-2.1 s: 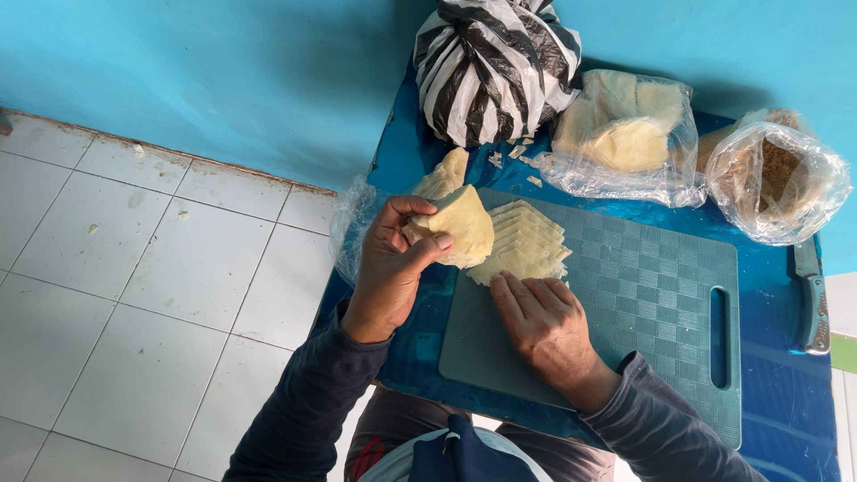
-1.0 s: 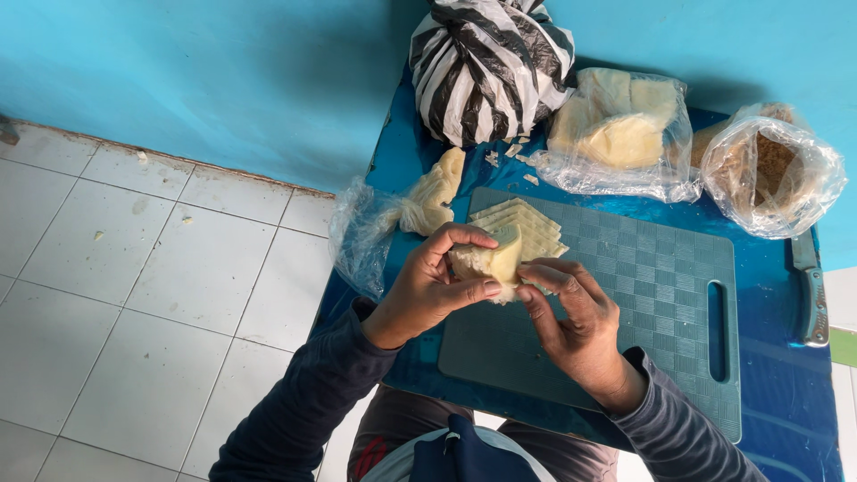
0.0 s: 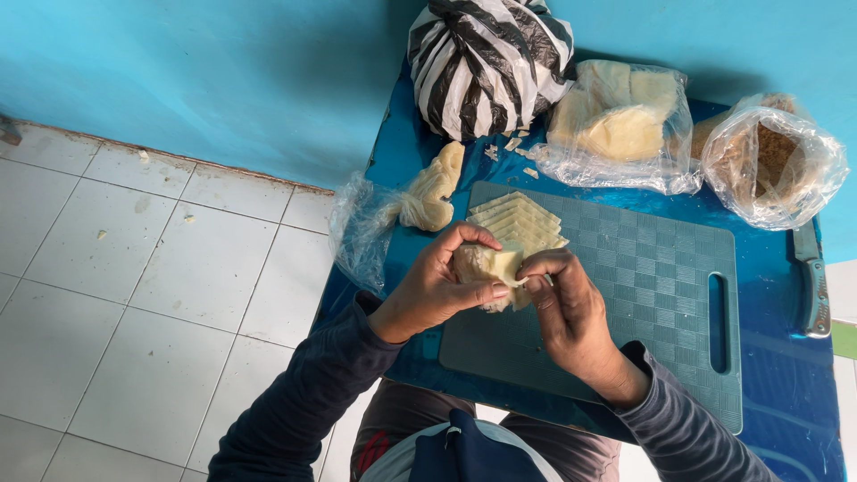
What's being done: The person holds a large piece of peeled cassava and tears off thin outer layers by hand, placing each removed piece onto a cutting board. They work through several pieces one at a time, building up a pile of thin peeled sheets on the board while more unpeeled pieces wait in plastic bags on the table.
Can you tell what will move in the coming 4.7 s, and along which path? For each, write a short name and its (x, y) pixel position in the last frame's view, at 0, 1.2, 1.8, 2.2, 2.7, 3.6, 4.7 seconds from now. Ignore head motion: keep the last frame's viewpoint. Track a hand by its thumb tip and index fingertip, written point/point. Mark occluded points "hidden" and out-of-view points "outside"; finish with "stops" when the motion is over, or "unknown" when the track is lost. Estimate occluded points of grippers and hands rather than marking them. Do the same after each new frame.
stack of thin pale yellow sheets: (490, 272) (486, 256) (441, 226) (438, 225) (436, 225) (475, 255) (483, 256)
thin pale yellow sheet: hidden (564, 244) (519, 261) (503, 262) (497, 263) hidden hidden
left hand: (499, 293)/(496, 250) (457, 249)/(446, 226) (416, 218)/(404, 199) (418, 217)/(405, 198) (415, 216)/(401, 199) (470, 255)/(466, 231) (470, 258)/(471, 247)
right hand: (532, 280)/(529, 273) (608, 229)/(602, 218) (522, 284)/(517, 261) (502, 301)/(488, 268) (495, 302)/(482, 267) (485, 299)/(504, 254) (503, 282)/(512, 260)

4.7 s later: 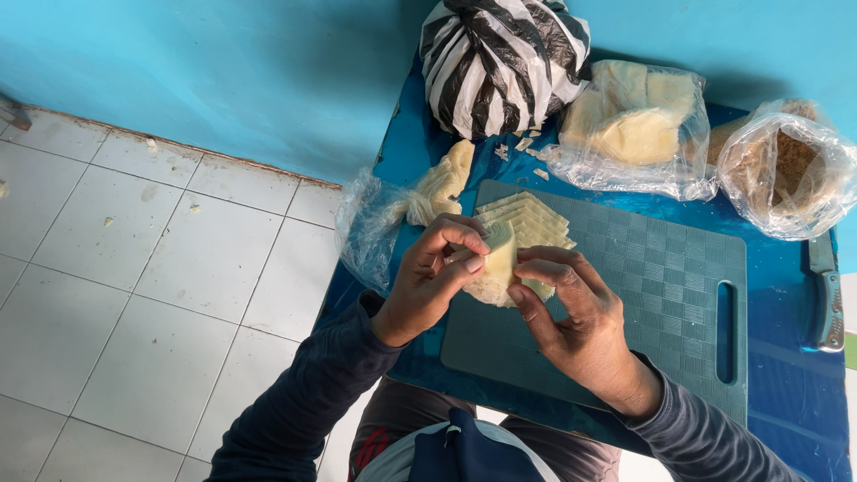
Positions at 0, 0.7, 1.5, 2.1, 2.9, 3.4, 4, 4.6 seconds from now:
thin pale yellow sheet: hidden hidden hidden hidden (532, 264) (521, 270) (556, 252) (579, 245)
left hand: (478, 265)/(479, 255) (504, 295)/(501, 279) (509, 294)/(498, 278) (505, 292)/(494, 274) (488, 283)/(470, 265) (487, 278)/(469, 249) (487, 273)/(458, 208) (469, 243)/(477, 221)
right hand: (512, 291)/(521, 269) (526, 283)/(529, 271) (529, 287)/(526, 275) (534, 283)/(527, 275) (559, 268)/(545, 262) (525, 290)/(526, 267) (576, 252)/(581, 238) (619, 222)/(605, 214)

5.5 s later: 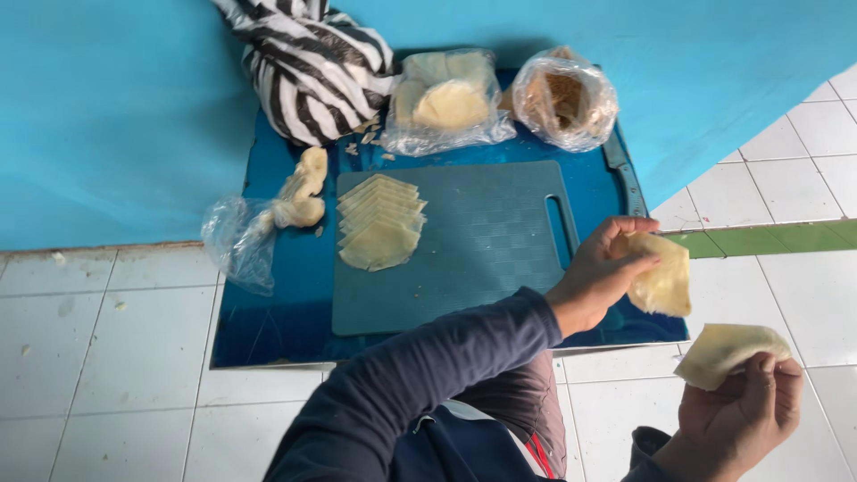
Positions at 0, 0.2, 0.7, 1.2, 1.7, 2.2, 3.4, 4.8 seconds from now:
stack of thin pale yellow sheets: (659, 273) (638, 265) (625, 262) stops
thin pale yellow sheet: (730, 352) (730, 371) (576, 299) (446, 351) (461, 345) (458, 336) (430, 315) (388, 241)
left hand: (667, 252)/(663, 220) (658, 243)/(658, 213) (508, 286)/(537, 298) (417, 339)/(438, 329) (427, 349)/(436, 332) (427, 342)/(433, 329) (414, 334)/(413, 308) (286, 314)/(293, 307)
right hand: (768, 359)/(761, 359) (774, 380)/(774, 382) (583, 328)/(589, 322) (442, 350)/(447, 332) (449, 334)/(451, 324) (437, 333)/(442, 322) (427, 328)/(430, 314) (371, 210)/(367, 203)

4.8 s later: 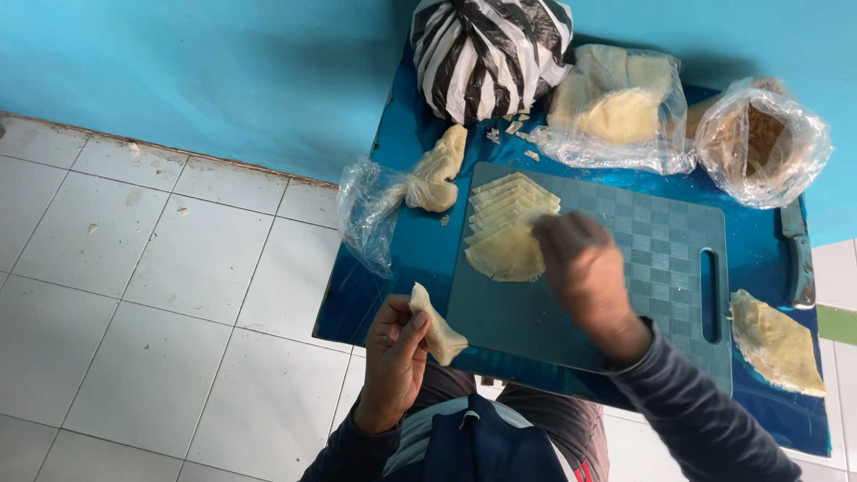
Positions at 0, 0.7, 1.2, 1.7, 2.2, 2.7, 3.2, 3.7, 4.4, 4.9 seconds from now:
stack of thin pale yellow sheets: (777, 344) (777, 344) (777, 344) (777, 344) (777, 344) (777, 344) (777, 344) (777, 344) (768, 339) (838, 340)
thin pale yellow sheet: (437, 329) (441, 325) (456, 324) (499, 329) (518, 292) (510, 276) (510, 272) (512, 274) (517, 281) (517, 281)
left hand: (418, 316)/(422, 308) (421, 315)/(425, 305) (433, 318)/(437, 311) (481, 337)/(462, 318) (494, 300)/(491, 290) (487, 272)/(486, 261) (489, 265)/(488, 252) (488, 267)/(485, 259) (507, 322)/(502, 310) (574, 403)/(580, 384)
right hand: (542, 231)/(540, 223) (496, 283)/(484, 252) (502, 287)/(501, 257) (533, 351)/(524, 343) (549, 288)/(541, 278) (533, 265)/(541, 257) (533, 262)/(541, 255) (538, 264)/(542, 261) (765, 371)/(810, 350) outside

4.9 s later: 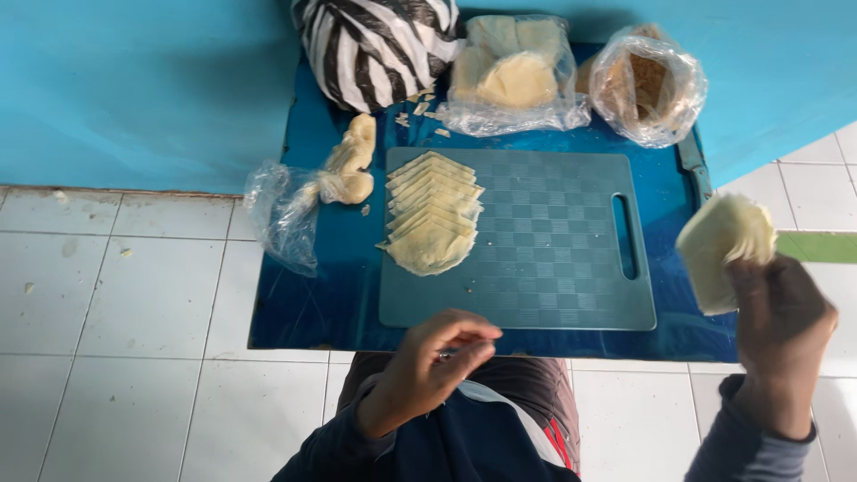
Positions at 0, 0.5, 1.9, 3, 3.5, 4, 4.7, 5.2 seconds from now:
stack of thin pale yellow sheets: (724, 249) (425, 303) (418, 332) (381, 329) (380, 330) (394, 318) (408, 319) (410, 327)
thin pale yellow sheet: hidden hidden (479, 304) (433, 241) (430, 240) (436, 254) stops
left hand: (487, 346)/(493, 329) (416, 328)/(427, 306) (397, 341)/(403, 316) (360, 330)/(367, 314) (358, 333)/(367, 313) (368, 327)/(380, 303) (406, 351)/(410, 316) (415, 362)/(410, 328)
right hand: (740, 269)/(744, 267) (437, 338)/(442, 302) (493, 282)/(481, 274) (416, 265)/(407, 235) (407, 278)/(396, 242) (427, 289)/(425, 263) (430, 356)/(432, 331) (431, 361)/(428, 345)

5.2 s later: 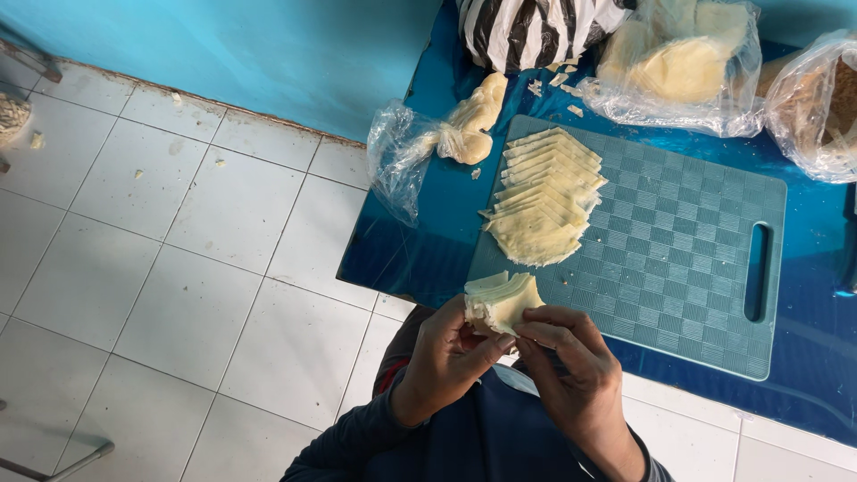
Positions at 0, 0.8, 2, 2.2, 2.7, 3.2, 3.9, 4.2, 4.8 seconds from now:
stack of thin pale yellow sheets: (503, 304) (490, 322) (487, 323) (485, 326) (462, 315) (440, 304) (442, 298) (443, 298) (475, 294)
thin pale yellow sheet: hidden (525, 319) (533, 323) (538, 328) (579, 304) (524, 232) (523, 224) (522, 226) (522, 242)
left hand: (504, 339)/(503, 305) (490, 329)/(497, 304) (491, 334)/(495, 312) (479, 331)/(486, 310) (439, 315)/(447, 292) (416, 302)/(423, 284) (419, 297)/(425, 278) (420, 298)/(427, 277) (451, 300)/(466, 282)
right hand: (519, 343)/(521, 327) (552, 319)/(535, 315) (550, 323)/(543, 313) (564, 314)/(553, 304) (615, 282)/(612, 276) (535, 232)/(538, 228) (506, 251)/(506, 228) (504, 257)/(502, 232) (494, 319)/(512, 283)

